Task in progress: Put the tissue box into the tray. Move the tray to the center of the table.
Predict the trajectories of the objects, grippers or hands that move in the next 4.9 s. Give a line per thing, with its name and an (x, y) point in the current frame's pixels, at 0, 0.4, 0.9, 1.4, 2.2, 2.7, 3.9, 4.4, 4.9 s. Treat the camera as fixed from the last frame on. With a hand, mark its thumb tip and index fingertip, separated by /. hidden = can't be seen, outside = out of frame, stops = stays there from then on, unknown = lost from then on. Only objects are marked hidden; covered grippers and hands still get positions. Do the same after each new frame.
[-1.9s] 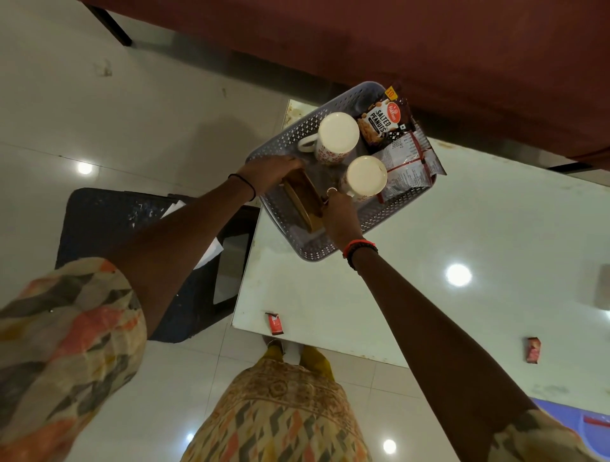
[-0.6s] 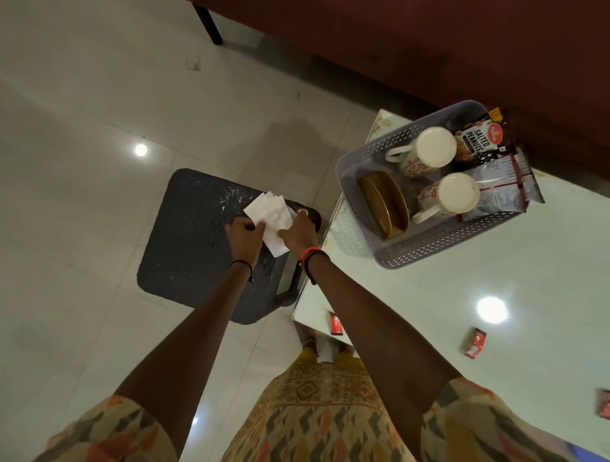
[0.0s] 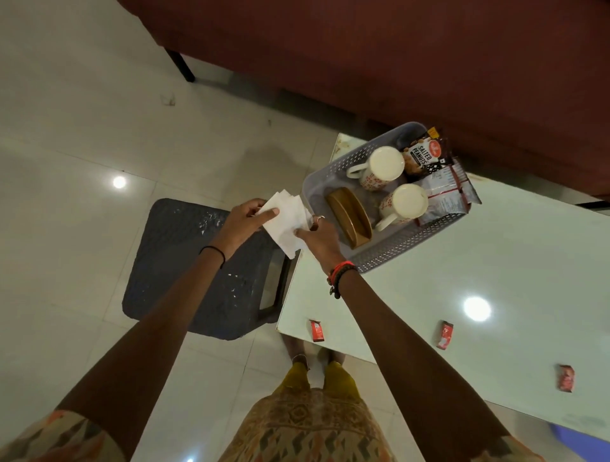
white paper tissues: (288, 221) (338, 210) (343, 216) (340, 214) (333, 227) stops
grey perforated plastic tray: (384, 197) (384, 197) (384, 197) (384, 197) (385, 196) (384, 196) (406, 287) (489, 355) outside
left hand: (275, 213)/(273, 207) (328, 197)/(328, 186) (342, 191)/(352, 187) (344, 190)/(348, 184) (327, 217)/(323, 216) (329, 226)/(325, 217) (304, 276)/(312, 274) (369, 308)/(379, 310) (521, 328)/(522, 332)
right hand: (294, 230)/(301, 227) (360, 220)/(364, 219) (370, 231)/(369, 228) (366, 231)/(367, 230) (475, 151)/(467, 155) (457, 163)/(453, 167) (544, 294)/(530, 292) outside outside

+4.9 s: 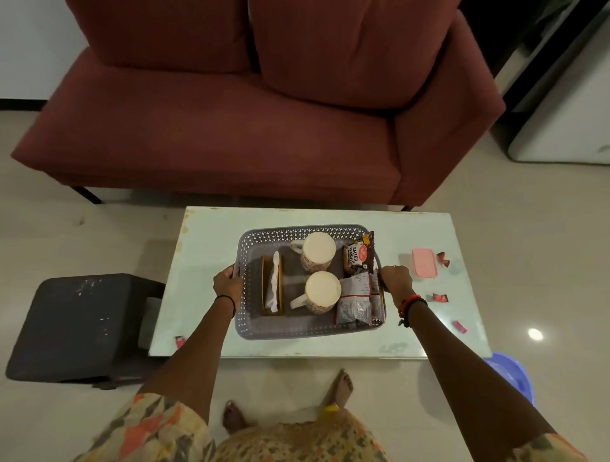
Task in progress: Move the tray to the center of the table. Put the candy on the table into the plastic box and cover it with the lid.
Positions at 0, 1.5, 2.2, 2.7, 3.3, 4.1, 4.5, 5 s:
grey perforated plastic tray: (309, 282) (335, 255) stops
pink plastic lid: (425, 263) (425, 263) (425, 263) (425, 263) (425, 263) (424, 262) (426, 261) (434, 254)
left hand: (244, 269)/(249, 272) (289, 252)/(287, 246) (291, 259)/(275, 256) (358, 269)/(354, 259) (425, 285)/(412, 250) (429, 278)/(423, 241) (431, 281)/(426, 241) (435, 272)/(410, 244)
right hand: (390, 275)/(386, 272) (387, 259)/(382, 260) (393, 264)/(390, 261) (422, 286)/(419, 284) (437, 264)/(443, 256) (428, 261)/(432, 243) (431, 260)/(437, 247) (447, 246)/(448, 244)

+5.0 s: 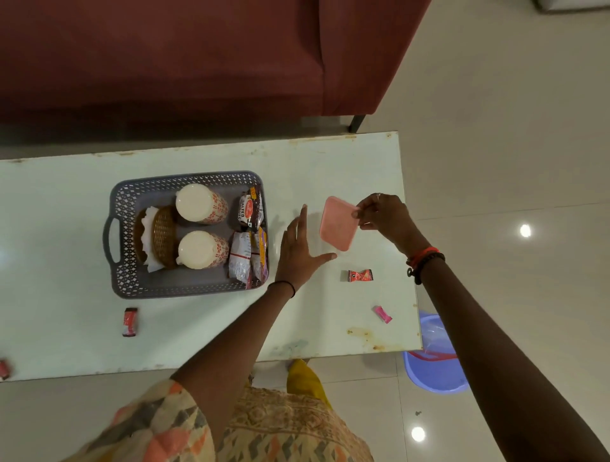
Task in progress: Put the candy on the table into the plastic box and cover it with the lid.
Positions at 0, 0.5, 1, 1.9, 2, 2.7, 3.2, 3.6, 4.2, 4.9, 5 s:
pink plastic lid: (339, 223) (325, 167) (333, 166) stops
red wrapped candy: (258, 316) (258, 316) (258, 316) (258, 314) (265, 316) (322, 234) (329, 239) stops
red wrapped candy: (360, 275) (360, 275) (360, 275) (369, 274) (377, 282) (389, 314) (371, 264) (355, 220) (336, 221) stops
small pink wrapped candy: (382, 313) (382, 313) (382, 313) (382, 313) (382, 313) (381, 308) (368, 257) (324, 231) stops
dark red twisted candy: (372, 214) (372, 214) (372, 214) (372, 214) (372, 214) (372, 214) (372, 214) (372, 214) (366, 212) (359, 209) (352, 213)
left hand: (337, 255)/(302, 209) (326, 256)/(292, 225) (316, 281)/(293, 252) (263, 311)/(250, 309) (272, 314)/(262, 311) (325, 233)/(316, 225) (326, 233)/(317, 228) (311, 253)/(303, 250) (275, 305)/(273, 302) (138, 325)/(115, 326) (138, 321)/(113, 323)
right hand: (357, 212)/(358, 209) (337, 171)/(335, 165) (365, 205)/(360, 209) (378, 283)/(365, 280) (386, 295)/(374, 292) (383, 313)/(385, 315) (367, 257)/(365, 266) (351, 233)/(348, 222) (376, 224)/(364, 203) (357, 218)/(355, 211) (347, 226)/(346, 217)

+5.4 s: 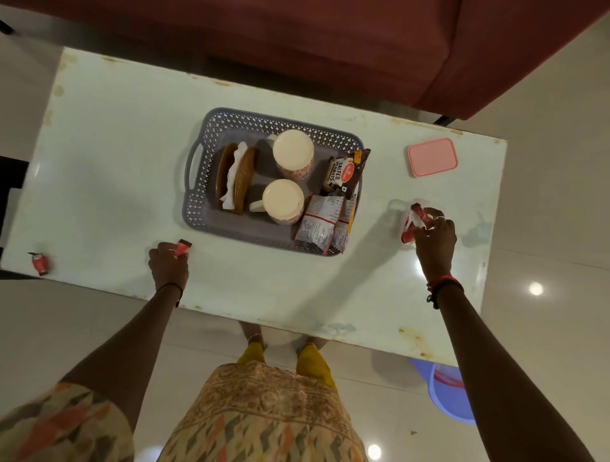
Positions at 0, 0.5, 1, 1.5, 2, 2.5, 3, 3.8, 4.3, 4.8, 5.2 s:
pink plastic lid: (432, 157) (432, 157) (432, 157) (432, 157) (432, 157) (432, 157) (432, 157) (429, 157) (427, 191) (474, 210) (431, 231)
red wrapped candy: (39, 263) (39, 263) (36, 259) hidden hidden hidden hidden (415, 233) (415, 233) (415, 233) hidden
red wrapped candy: (181, 249) (114, 256) (54, 255) (48, 247) (252, 202) (430, 220) (427, 216) (417, 226) (417, 226) (417, 226) hidden
left hand: (182, 253)/(176, 252) (126, 258)/(123, 262) (59, 258)/(52, 257) (54, 251)/(56, 264) (265, 211)/(262, 206) (432, 225)/(430, 226) (434, 217)/(422, 213) (411, 211)/(399, 211) (405, 215)/(397, 215) (395, 220)/(393, 217) (397, 220)/(400, 203)
right hand: (418, 229)/(421, 214) (358, 203)/(354, 191) (185, 205)/(178, 199) (192, 194)/(187, 191) (358, 193)/(354, 184) (466, 224)/(459, 218) (468, 222)/(460, 216) (423, 185)/(423, 149) (430, 210)/(433, 181) (478, 220)/(477, 222) (444, 231)/(443, 230)

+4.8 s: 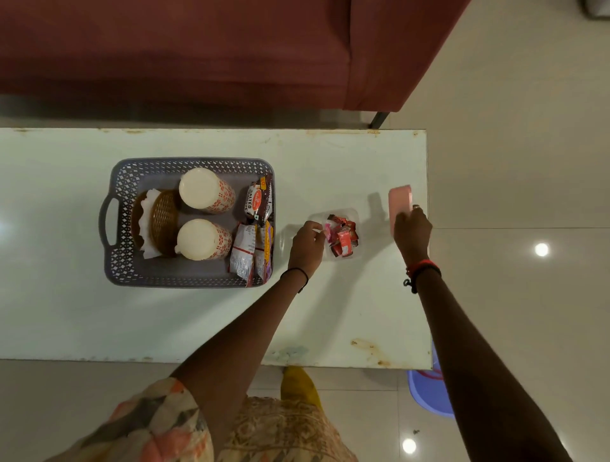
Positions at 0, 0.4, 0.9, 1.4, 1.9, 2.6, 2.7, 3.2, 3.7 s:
pink plastic lid: (400, 208) (362, 237) (345, 234) (343, 234) (345, 233) (347, 234) (347, 234) (347, 233) (334, 233)
left hand: (321, 235)/(320, 231) (321, 235)/(322, 217) (325, 227)/(323, 214) (328, 237)/(324, 211) (337, 258)/(332, 220) (333, 246)/(330, 216) (333, 248)/(329, 215) (337, 252)/(331, 217) (327, 243)/(320, 210)
right hand: (403, 219)/(405, 220) (370, 236)/(373, 234) (355, 232)/(357, 236) (354, 230)/(358, 239) (354, 231)/(360, 238) (366, 220)/(360, 208) (365, 220)/(359, 213) (362, 225)/(360, 219) (356, 242)/(351, 233)

